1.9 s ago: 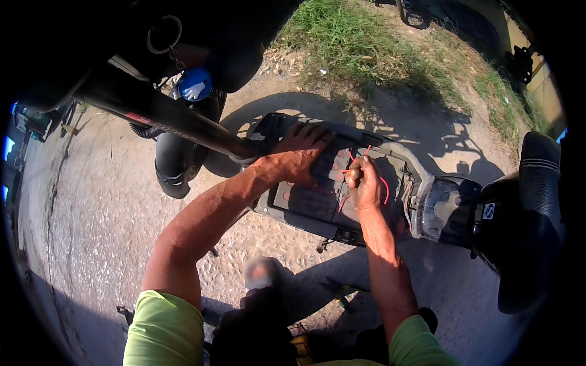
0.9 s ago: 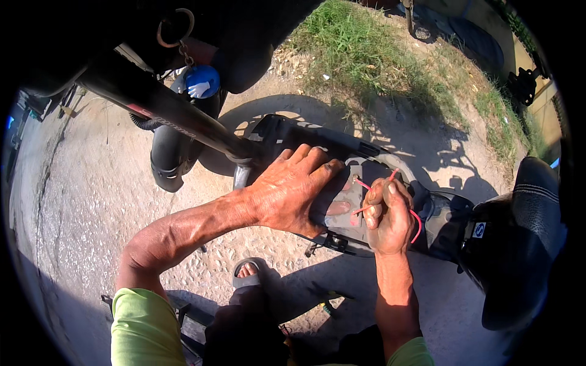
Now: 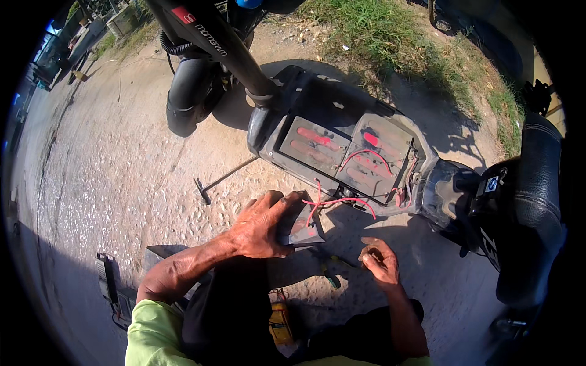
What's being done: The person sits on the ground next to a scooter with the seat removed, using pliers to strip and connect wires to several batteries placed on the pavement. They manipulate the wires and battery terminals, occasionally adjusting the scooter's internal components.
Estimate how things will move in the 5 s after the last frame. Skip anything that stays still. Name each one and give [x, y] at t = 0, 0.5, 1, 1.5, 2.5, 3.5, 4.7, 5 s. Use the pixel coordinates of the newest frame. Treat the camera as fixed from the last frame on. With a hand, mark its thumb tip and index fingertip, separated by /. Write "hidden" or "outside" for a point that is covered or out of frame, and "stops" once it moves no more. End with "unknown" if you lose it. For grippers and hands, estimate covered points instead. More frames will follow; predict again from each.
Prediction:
grey battery with loose red wires: [288, 225] [178, 219] [178, 210] stops
left hand: [285, 249]/[298, 192] [187, 224]/[164, 195] [228, 195]/[222, 171] [326, 174]/[334, 145] [321, 163]/[333, 140] [339, 150]/[336, 145] [335, 148]/[343, 138] [306, 164]/[333, 136]
right hand: [365, 255]/[365, 240] [357, 265]/[353, 261] [352, 262]/[350, 261] [354, 262]/[352, 259] [338, 172]/[347, 163] [330, 166]/[341, 170] [333, 175]/[347, 149] [334, 174]/[344, 145]

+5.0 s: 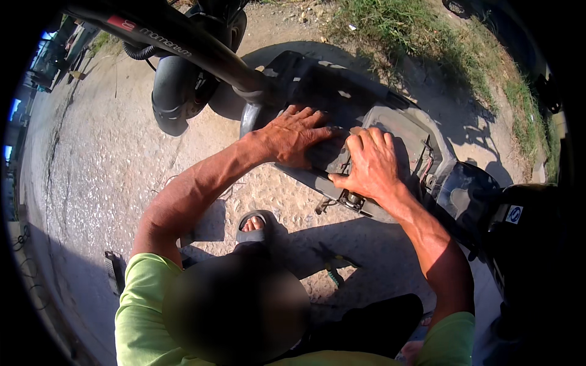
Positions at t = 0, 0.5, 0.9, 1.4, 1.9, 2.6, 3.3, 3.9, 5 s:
grey battery with long red smears: [320, 151] [321, 150] [318, 150] [320, 148] [322, 143] [315, 160] [307, 200] [220, 207] [203, 254]
left hand: [309, 163]/[340, 132] [307, 161]/[341, 129] [309, 164]/[337, 133] [296, 158]/[330, 129] [294, 157]/[326, 121] [276, 183]/[318, 140] [306, 207]/[340, 162] [232, 224]/[209, 181] [327, 196]/[326, 159]
right hand: [340, 175]/[352, 143] [339, 174]/[351, 140] [337, 177]/[347, 144] [339, 177]/[347, 141] [331, 173]/[336, 117] [334, 203]/[331, 128] [336, 215]/[339, 151] [353, 261]/[357, 241] unknown

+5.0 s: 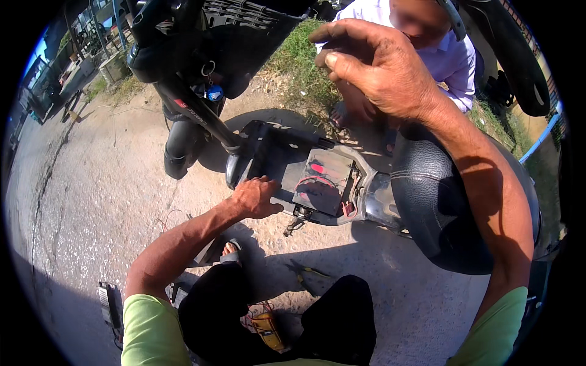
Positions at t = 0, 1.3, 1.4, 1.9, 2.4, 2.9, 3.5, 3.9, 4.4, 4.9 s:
grey battery with short red patch: [328, 168] [287, 159] [284, 158] [292, 158] [288, 159] [288, 155] [215, 201] [181, 212] [210, 194] [203, 198]
left hand: [277, 208]/[275, 186] [292, 176]/[281, 152] [286, 179]/[280, 153] [290, 173]/[296, 143] [284, 178]/[290, 149] [284, 175]/[290, 148] [219, 221]/[201, 183] [194, 225]/[170, 203] [214, 206]/[202, 186] [309, 217]/[322, 197]
right hand: [332, 61]/[318, 44] [324, 102]/[313, 99] [326, 102]/[314, 99] [327, 106]/[314, 104] [330, 112]/[318, 109] [341, 117]/[331, 109] [349, 105]/[341, 88] [342, 116]/[332, 102] [344, 130]/[334, 118] [337, 131]/[328, 117]

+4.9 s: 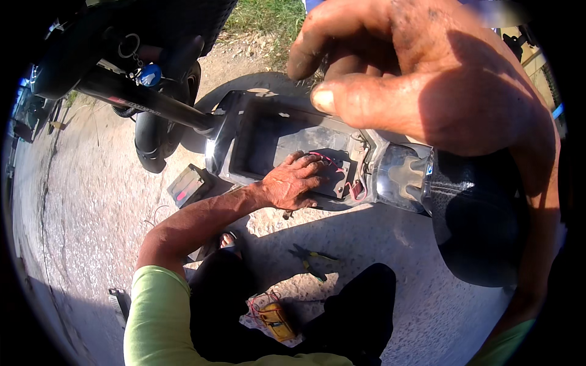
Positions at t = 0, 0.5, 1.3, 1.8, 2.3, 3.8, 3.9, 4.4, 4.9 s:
grey battery with looped red wire: [320, 178] [323, 174] [317, 166] [305, 157] [273, 244] [267, 235] stops
left hand: [312, 202]/[326, 177] [325, 197]/[340, 169] [300, 182]/[327, 152] [300, 181]/[306, 136] [271, 267]/[279, 218] [169, 295]/[161, 287] [177, 301]/[168, 294] [204, 319]/[193, 313] [214, 339]/[202, 334]
right hand: [347, 108]/[327, 82] [329, 109]/[312, 86] [357, 111]/[337, 89] [338, 104]/[319, 84] [270, 98]/[258, 82] [296, 76]/[279, 61] [311, 68]/[299, 59] [319, 77]/[294, 55] [323, 126]/[308, 94]

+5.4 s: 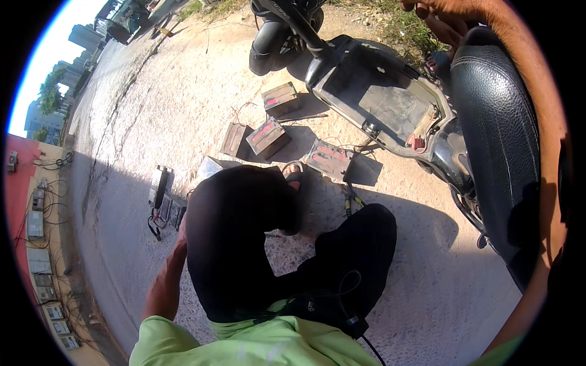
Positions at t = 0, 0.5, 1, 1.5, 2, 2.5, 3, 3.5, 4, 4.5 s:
yellow-green handled pliers: [352, 199] [352, 199] [352, 199] [352, 199] [352, 199] [352, 199] [352, 199] [352, 199] [353, 207] [353, 211]
yellow multimeter with leads: hidden [220, 203] [222, 197] [210, 196] stops
left hand: [203, 224]/[191, 217] [224, 201]/[217, 190] [221, 190]/[211, 179] [304, 119]/[297, 101] [295, 123]/[293, 106] [294, 103]/[286, 90] [300, 102]/[294, 88] [345, 159]/[351, 150] [346, 151]/[346, 154] [336, 155]/[337, 154]
right hand: [390, 19]/[386, 8] outside outside outside outside outside outside outside [346, 204]/[353, 193] [349, 225]/[362, 217]

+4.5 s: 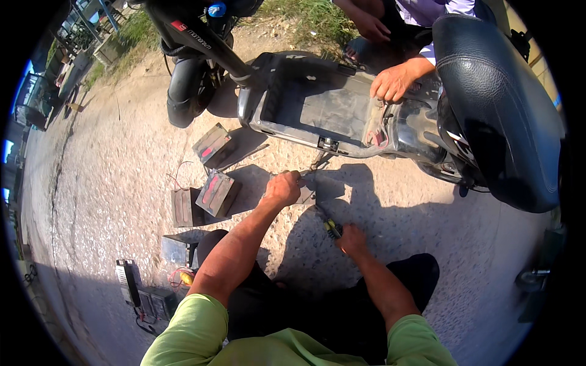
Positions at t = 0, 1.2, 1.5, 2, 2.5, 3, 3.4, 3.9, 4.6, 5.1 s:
yellow-green handled pliers: [330, 224] [313, 206] [315, 202] [319, 205] [326, 208] [323, 212] [355, 157] [372, 129] [319, 211] [318, 208]
left hand: [299, 181]/[298, 180] [296, 181]/[293, 181] [301, 180]/[294, 180] [294, 181]/[297, 180] [322, 194]/[311, 197] [327, 194]/[328, 192] [325, 173]/[323, 172] [322, 189]/[317, 178] [299, 181]/[294, 183] [296, 179]/[294, 180]
right hand: [336, 240]/[344, 227] [319, 223]/[312, 216] [322, 215]/[315, 211] [326, 218]/[318, 214] [321, 229]/[326, 220] [323, 220]/[317, 220] [343, 168]/[340, 169] [363, 144]/[359, 140] [316, 227]/[311, 218] [317, 227]/[311, 214]

